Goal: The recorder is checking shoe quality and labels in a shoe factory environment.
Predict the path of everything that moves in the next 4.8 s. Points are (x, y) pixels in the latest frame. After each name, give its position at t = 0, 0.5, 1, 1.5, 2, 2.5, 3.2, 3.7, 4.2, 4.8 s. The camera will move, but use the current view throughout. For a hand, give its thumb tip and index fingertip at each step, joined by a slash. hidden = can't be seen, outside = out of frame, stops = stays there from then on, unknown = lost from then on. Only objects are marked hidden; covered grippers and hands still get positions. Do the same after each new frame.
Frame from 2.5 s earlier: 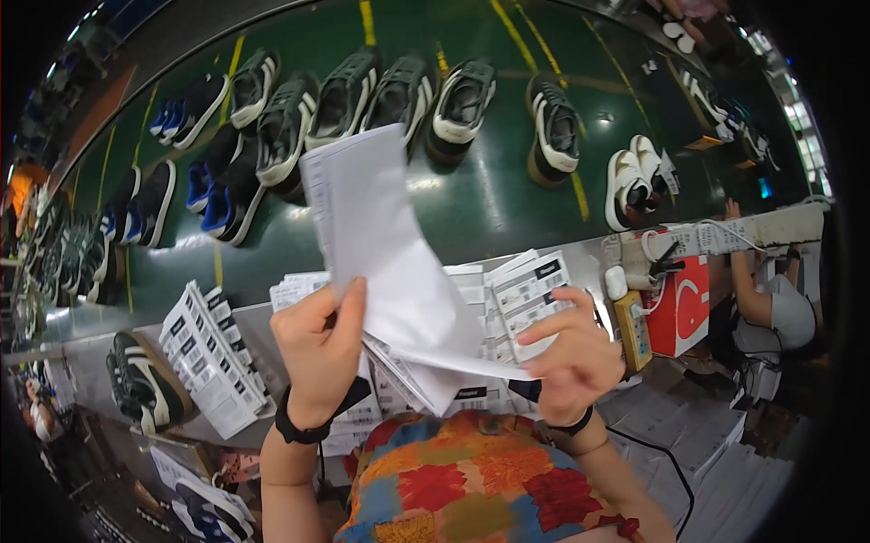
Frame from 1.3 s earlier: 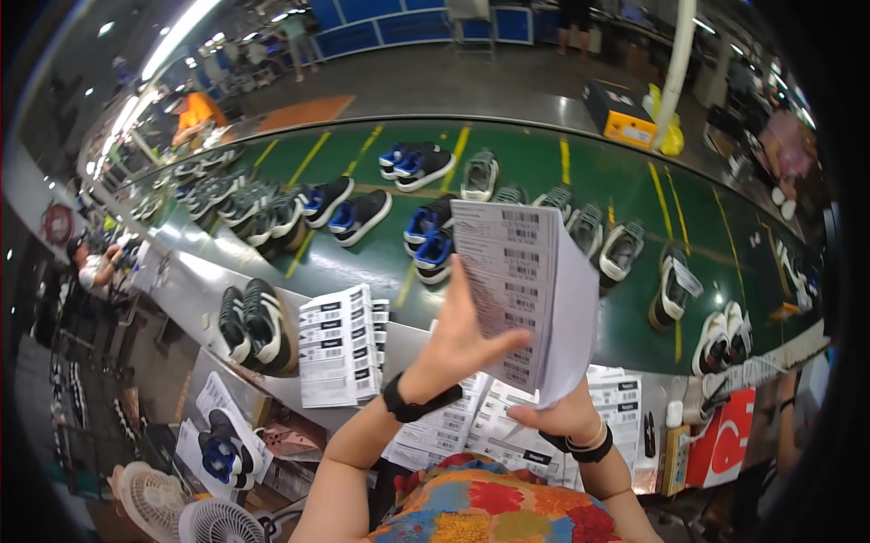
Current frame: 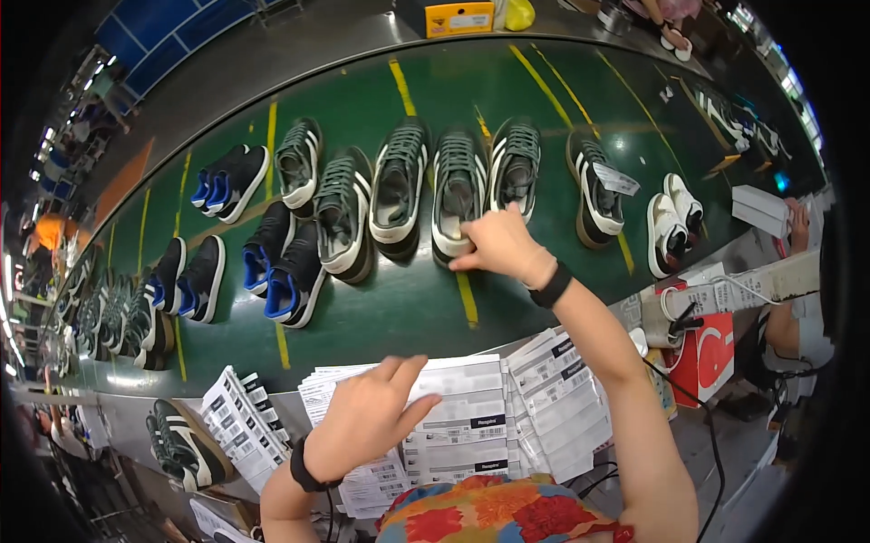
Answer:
stack of white barcode label sheets: (356, 434) (331, 409) stops
green sneaker with white stripes: (458, 190) (468, 252) (474, 351) (545, 321) (561, 142) stops
green sneaker with white stripes: (514, 170) (585, 239) stops
green sneaker with white stripes: (398, 183) (398, 183) (398, 183) (398, 183) (428, 201) (449, 332) (506, 185) stops
green sneaker with white stripes: (344, 210) (344, 210) (344, 210) (344, 210) (344, 210) (344, 210) (381, 242) (418, 383) (424, 216) (457, 230)
green sneaker with white stripes: (299, 163) (299, 163) (299, 163) (299, 163) (299, 163) (299, 163) (299, 163) (299, 163) (299, 163) (372, 348)
left hand: (434, 404)/(419, 363) (485, 333)/(458, 324) (507, 415)/(465, 408) (475, 315)/(459, 258) (444, 282)/(440, 267) (489, 431)/(474, 402) (326, 312)/(285, 263) (444, 448)/(384, 413) (384, 207)/(345, 160) (407, 445)/(366, 422)
right hand: (454, 267)/(476, 244) (494, 263)/(490, 246) (481, 314)/(475, 291) (536, 207)/(527, 198) (450, 214)/(454, 178) (450, 271)/(454, 273) (382, 208)/(374, 206) (393, 309)/(410, 313) (454, 189)/(444, 172) (391, 320)/(385, 308)

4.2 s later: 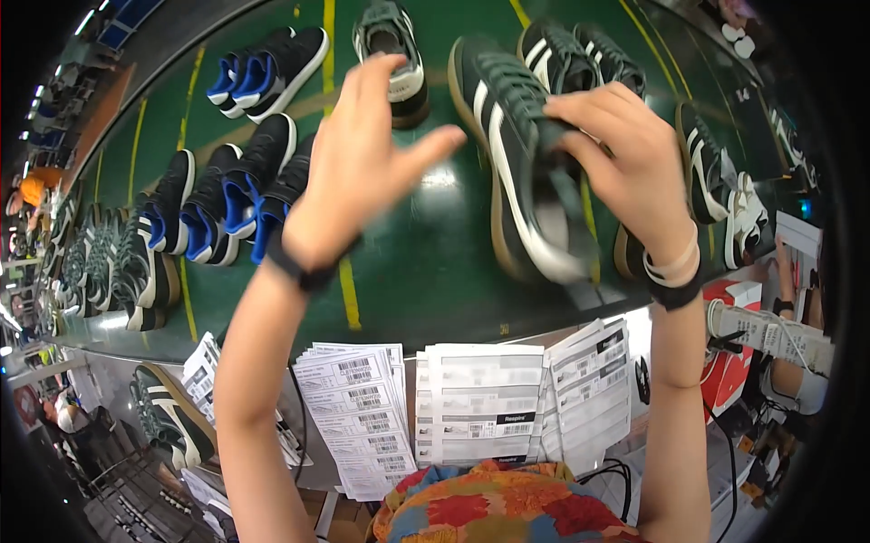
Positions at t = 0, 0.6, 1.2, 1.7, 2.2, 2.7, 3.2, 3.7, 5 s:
stack of white barcode label sheets: (360, 414) (360, 414) (360, 414) (338, 421) (326, 437) (371, 406) (357, 422) (373, 419) (364, 405)
green sneaker with white stripes: (523, 163) (563, 192) stops
green sneaker with white stripes: (390, 61) (448, 366) (457, 255) stops
left hand: (449, 137)/(397, 63) (480, 484)/(434, 467) (382, 462)/(329, 418) (382, 476)/(316, 418) (291, 485)/(318, 406) (344, 444)/(320, 438) (361, 475)/(311, 434) (372, 507)/(363, 481) (337, 420)/(352, 349)
right hand: (568, 135)/(562, 109) (467, 313)/(461, 297) (471, 367)/(455, 349) (373, 492)/(366, 449) (404, 470)/(395, 433) (383, 343)/(387, 320) (435, 470)/(420, 464) (399, 376)/(423, 360) (385, 414)/(387, 406)

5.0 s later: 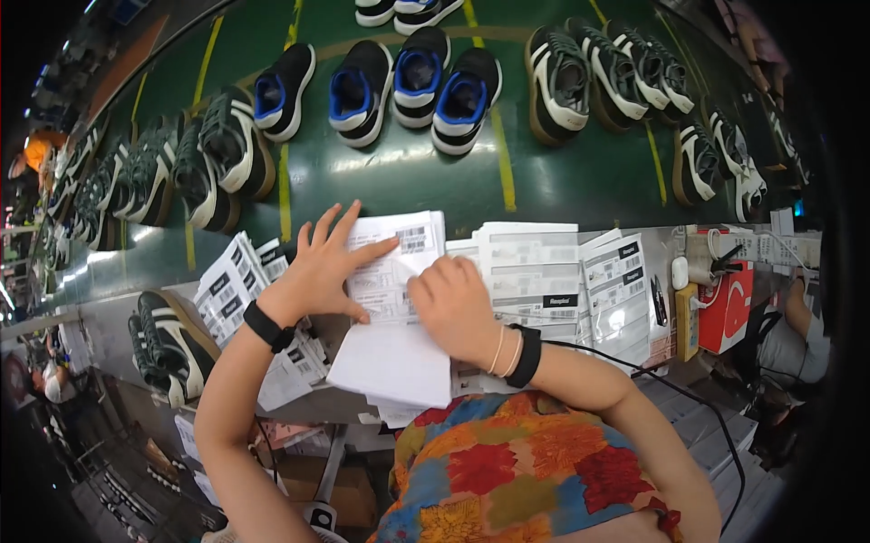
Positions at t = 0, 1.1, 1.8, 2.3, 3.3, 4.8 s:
stack of white barcode label sheets: (394, 305) (415, 300) (401, 297) (408, 298) (418, 358) (520, 153)
small white barcode label: (412, 266) (688, 68) (709, 79) stops
left hand: (364, 325)/(389, 245) (417, 347)/(381, 319) (416, 350)/(385, 303) (380, 315)/(343, 253) (362, 392)/(342, 403) (455, 317)/(378, 209)
right hand: (421, 302)/(424, 292) (700, 57)/(728, 93) (449, 247)/(449, 198) (463, 298)/(460, 252) (473, 287)/(469, 262) (651, 124)/(635, 119)

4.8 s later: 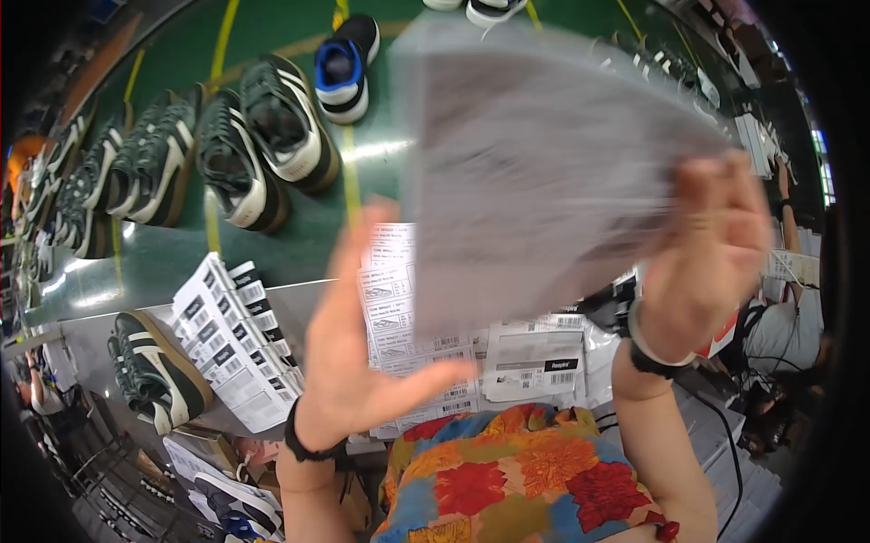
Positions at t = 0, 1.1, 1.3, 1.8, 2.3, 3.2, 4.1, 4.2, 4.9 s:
stack of white barcode label sheets: (544, 183) (472, 315) (482, 332) (458, 294) (433, 301) stops
black sneaker with blue lining: (345, 68) (345, 68) (345, 68) (345, 68) (345, 68) (386, 46) (165, 484) (165, 494) (180, 452)
black sneaker with blue lining: (523, 69) (523, 69) (523, 69) (523, 69) (523, 69) (477, 61) (173, 471) (174, 479) (199, 443)
black sneaker with blue lining: (580, 70) (580, 70) (580, 70) (580, 70) (580, 70) (709, 203) hidden hidden hidden
black sneaker with blue lining: (615, 109) (615, 109) (615, 109) (615, 109) (615, 109) (675, 223) hidden hidden hidden
small white barcode label: hidden hidden hidden (600, 286) (684, 91) (707, 103) stops
left hand: (457, 353)/(373, 239) (474, 371)/(464, 347) (484, 390)/(479, 370) (466, 349)/(462, 326) (370, 208)/(337, 165) (456, 128)/(444, 80) (210, 492)/(181, 494) (197, 496)/(182, 499) (181, 462)/(175, 467)
right hand: (694, 168)/(675, 158) (538, 262)/(557, 217) (566, 284)/(609, 247) (505, 290)/(522, 253) (674, 89)/(693, 96) (691, 296)/(679, 265) (744, 335)/(751, 309) (719, 397)/(725, 329) (524, 28)/outside

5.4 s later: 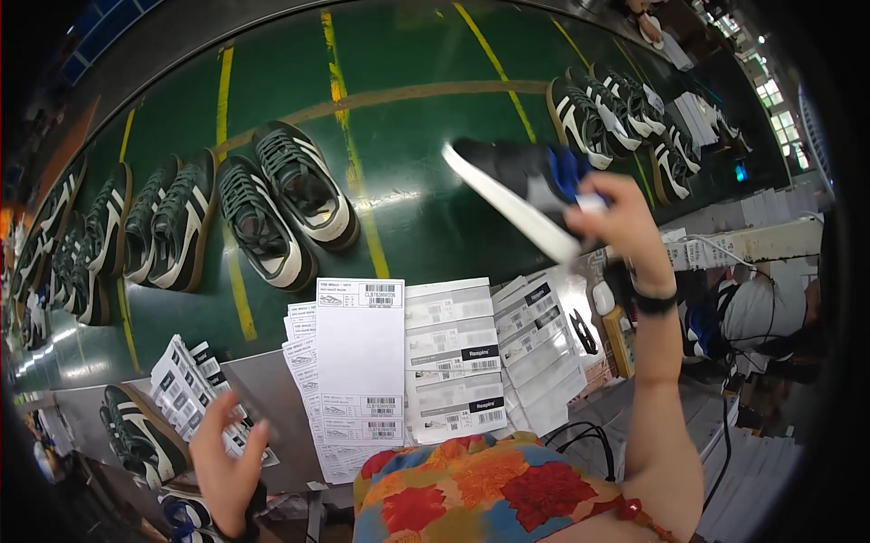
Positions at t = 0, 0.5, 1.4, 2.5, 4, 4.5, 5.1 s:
stack of white barcode label sheets: (360, 364) (360, 364) (360, 364) (360, 364) (368, 389) (361, 409) (319, 481)
black sneaker with blue lining: (517, 193) (540, 323) (524, 345) stops
black sneaker with blue lining: (557, 170) (589, 305) (572, 298) stops
green sneaker with white stripes: (262, 224) (272, 210) (422, 307) (477, 127) stops
green sneaker with white stripes: (306, 186) (306, 186) (306, 186) (339, 319) (406, 186) (421, 141) (421, 141)
left hand: (262, 431)/(231, 393) (312, 260)/(289, 238) (461, 413)/(449, 374) (397, 426)/(366, 393) (351, 426)/(321, 385) (343, 409)/(322, 391) (311, 493)/(298, 474)
right hand: (563, 218)/(580, 216) (579, 374)/(594, 335) (399, 244)/(401, 254) (345, 313)/(333, 274) (450, 164)/(454, 146) (396, 386)/(402, 371) (351, 428)/(351, 404)

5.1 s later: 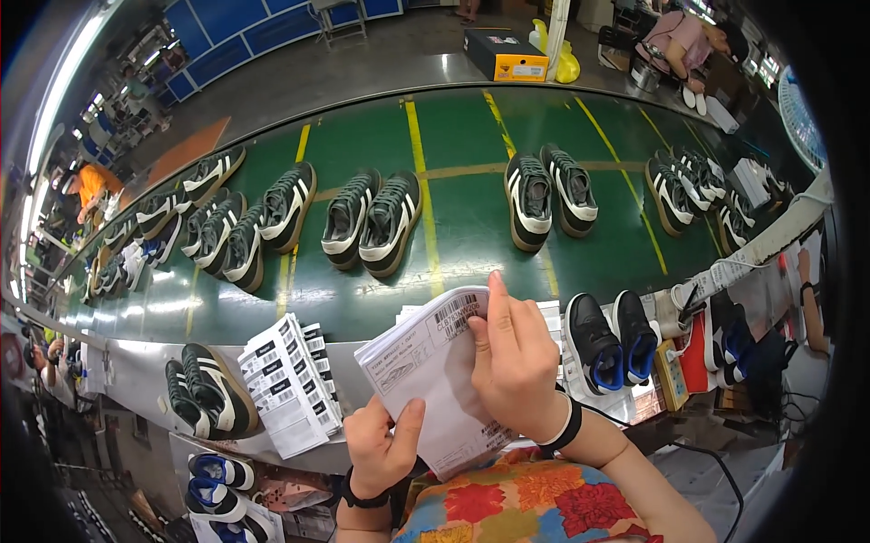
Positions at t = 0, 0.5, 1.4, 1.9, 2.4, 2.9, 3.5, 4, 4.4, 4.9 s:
stack of white barcode label sheets: (435, 380) (444, 365) (415, 381) (409, 337) (409, 337) (409, 337) (409, 337) (409, 337) (409, 337) (409, 383)
green sneaker with white stripes: (390, 223) (390, 223) (390, 223) (404, 215) (451, 297) (471, 330) (507, 212) (534, 203) stops
green sneaker with white stripes: (349, 219) (349, 219) (349, 219) (349, 219) (349, 219) (349, 219) (372, 214) (434, 318) (458, 283) (461, 209)
small white barcode label: hidden hidden (556, 281) (604, 182) (592, 177) stops
left hand: (417, 402)/(410, 387) (421, 388)/(416, 384) (399, 358)/(392, 359) (394, 270)/(395, 240) (484, 360)/(458, 347) (498, 353)/(469, 330) (369, 266)/(365, 245) (444, 371)/(434, 347) (437, 362)/(437, 303) (429, 423)/(394, 375)
right hand: (480, 321)/(495, 274) (473, 323)/(482, 272) (556, 280)/(578, 267) (598, 185)/(633, 178) (455, 300)/(447, 267) (447, 266)/(449, 271) (479, 186)/(478, 176) (424, 272)/(426, 272) (438, 227)/(436, 219) (459, 402)/(465, 394)

